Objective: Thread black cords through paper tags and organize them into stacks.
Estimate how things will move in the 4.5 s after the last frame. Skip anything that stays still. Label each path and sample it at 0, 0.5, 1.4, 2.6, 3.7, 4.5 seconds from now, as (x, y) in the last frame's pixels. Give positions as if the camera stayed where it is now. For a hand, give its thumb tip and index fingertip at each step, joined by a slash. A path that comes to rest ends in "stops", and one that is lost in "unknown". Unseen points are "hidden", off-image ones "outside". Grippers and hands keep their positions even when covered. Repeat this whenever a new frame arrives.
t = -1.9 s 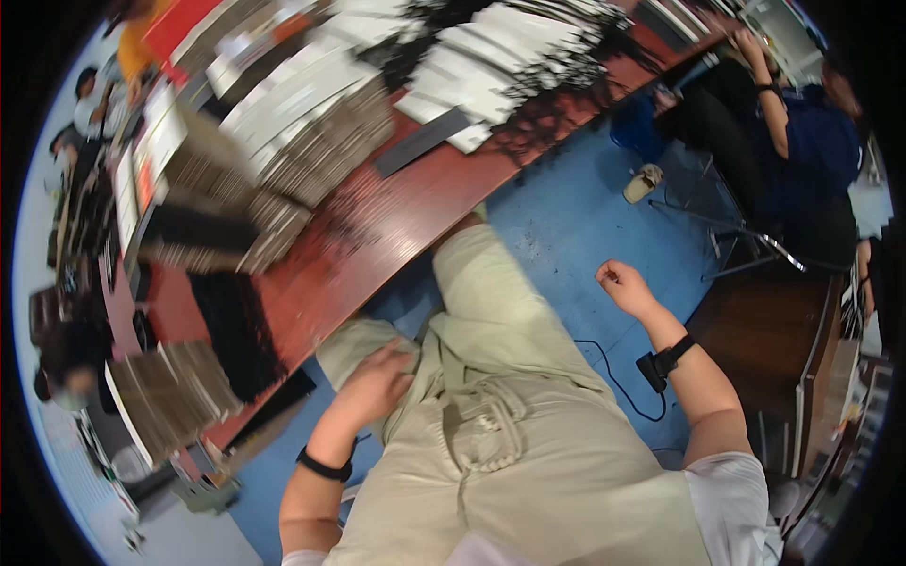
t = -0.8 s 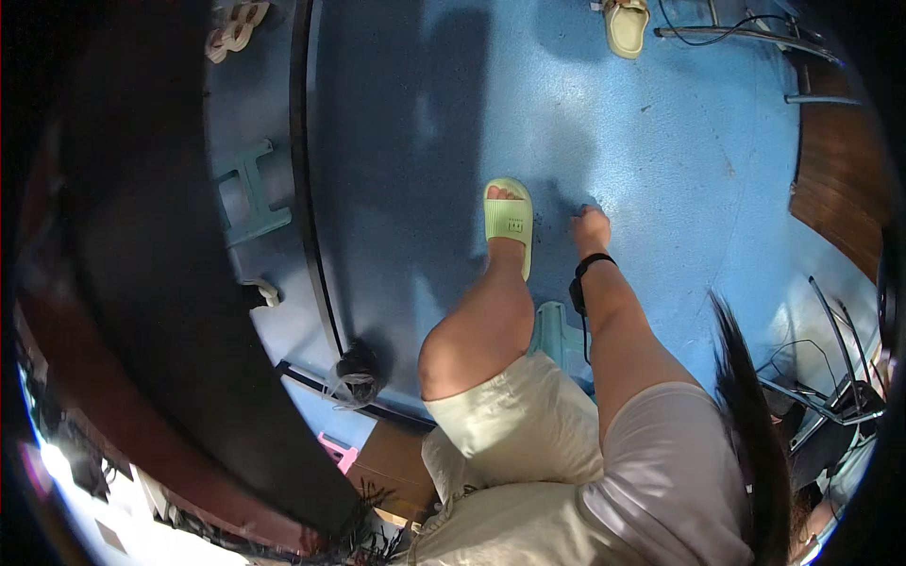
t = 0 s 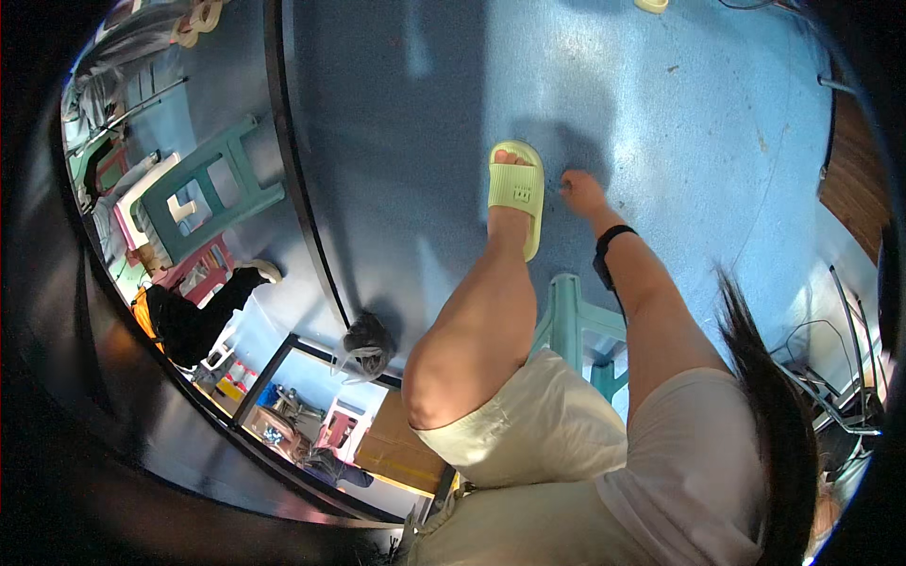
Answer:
left hand: (367, 559)/(364, 552) (365, 549)/(362, 544) (365, 551)/(361, 547) (374, 551)/(366, 549) (395, 549)/(374, 545) (390, 543)/(372, 539)
right hand: (561, 192)/(563, 180) (556, 189)/(555, 185) (549, 213)/(547, 210) (552, 239)/(554, 233) (595, 332)/(602, 332) (612, 317)/(618, 311)

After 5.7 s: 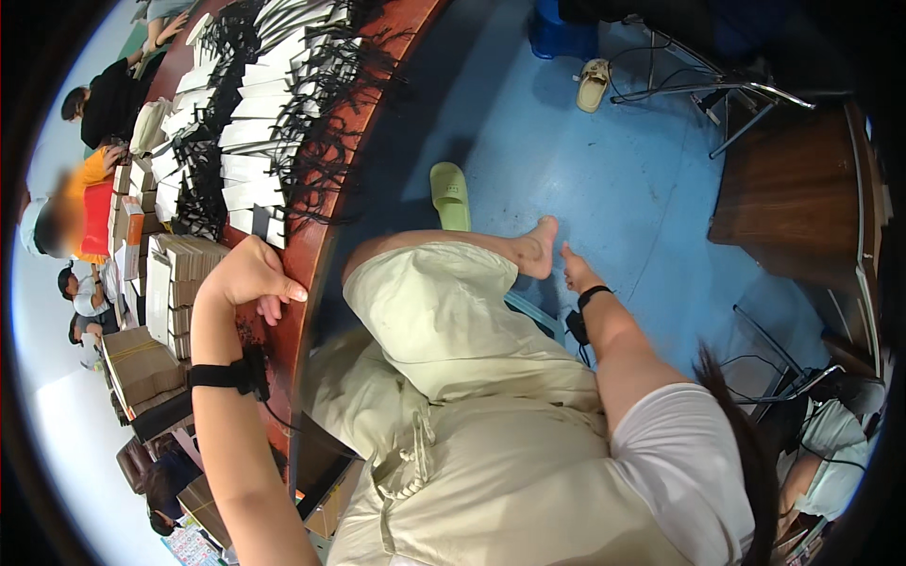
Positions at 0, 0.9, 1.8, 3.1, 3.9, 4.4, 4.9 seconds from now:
left hand: (303, 294)/(279, 296) (301, 299)/(282, 296) (297, 304)/(279, 301) (301, 300)/(280, 298) (297, 316)/(278, 314) (266, 293)/(260, 292) (279, 279)/(274, 280)
right hand: (562, 246)/(557, 261) (556, 299)/(560, 299) (557, 307)/(557, 305) (553, 286)/(556, 287) (547, 276)/(549, 276) (499, 198)/(503, 199) (494, 202)/(498, 200)

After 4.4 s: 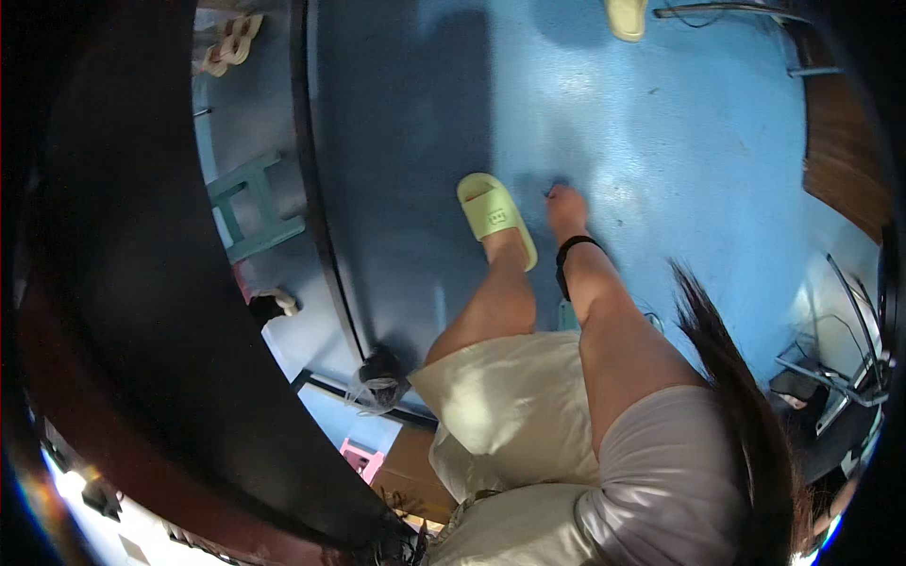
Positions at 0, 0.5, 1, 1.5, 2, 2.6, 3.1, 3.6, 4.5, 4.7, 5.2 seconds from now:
black paper tag: (326, 524) (326, 524) (326, 524) (326, 524) (326, 524) (326, 524) (326, 524) (326, 524) (326, 529) (323, 546) outside
left hand: (363, 538)/(358, 540) (365, 522)/(362, 525) (365, 530)/(363, 533) (354, 506)/(353, 511) (375, 549)/(375, 554) (407, 549)/(394, 550) outside (418, 560)/(417, 559) (410, 561)/(409, 563) (409, 565)/outside outside
right hand: (550, 199)/(555, 196) (545, 199)/(549, 194) (535, 222)/(537, 221) (556, 231)/(554, 229) (571, 236)/(572, 233) (566, 286)/(567, 284) (439, 557)/(435, 550) (365, 550)/(360, 548) (325, 562)/(316, 559) outside outside

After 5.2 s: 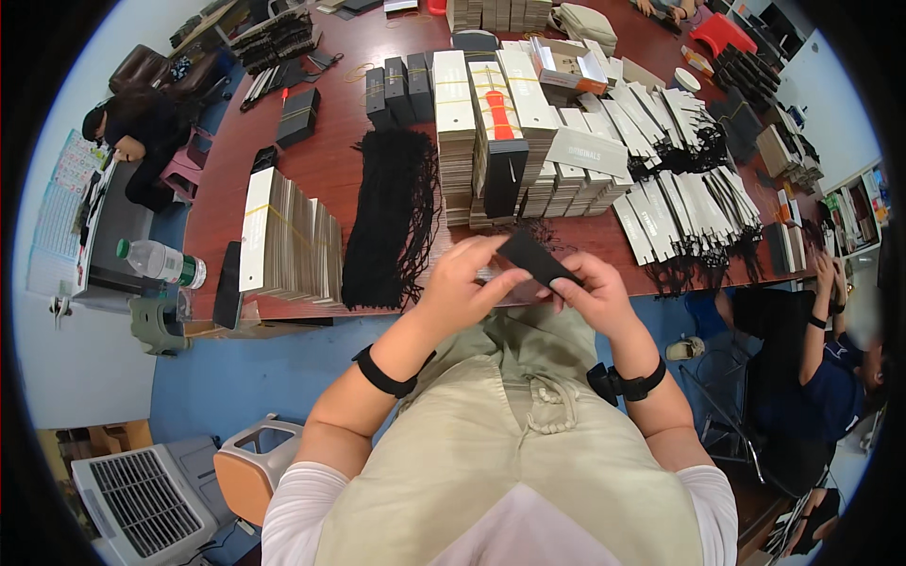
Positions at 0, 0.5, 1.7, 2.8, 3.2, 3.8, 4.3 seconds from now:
black paper tag: (538, 262) (525, 281) hidden hidden hidden hidden hidden
black cord: hidden hidden (416, 245) (440, 247) (422, 265) (510, 254) (503, 282)
left hand: (520, 275)/(515, 244) (503, 279)/(504, 268) (411, 243)/(408, 242) (408, 256)/(407, 257) (392, 203)/(406, 211) (497, 281)/(508, 280) (440, 277)/(446, 273)
right hand: (557, 283)/(552, 276) (541, 292)/(518, 296) (496, 275)/(504, 278) (433, 255)/(430, 249) (434, 351)/(428, 341) (507, 258)/(492, 268) (550, 268)/(538, 268)

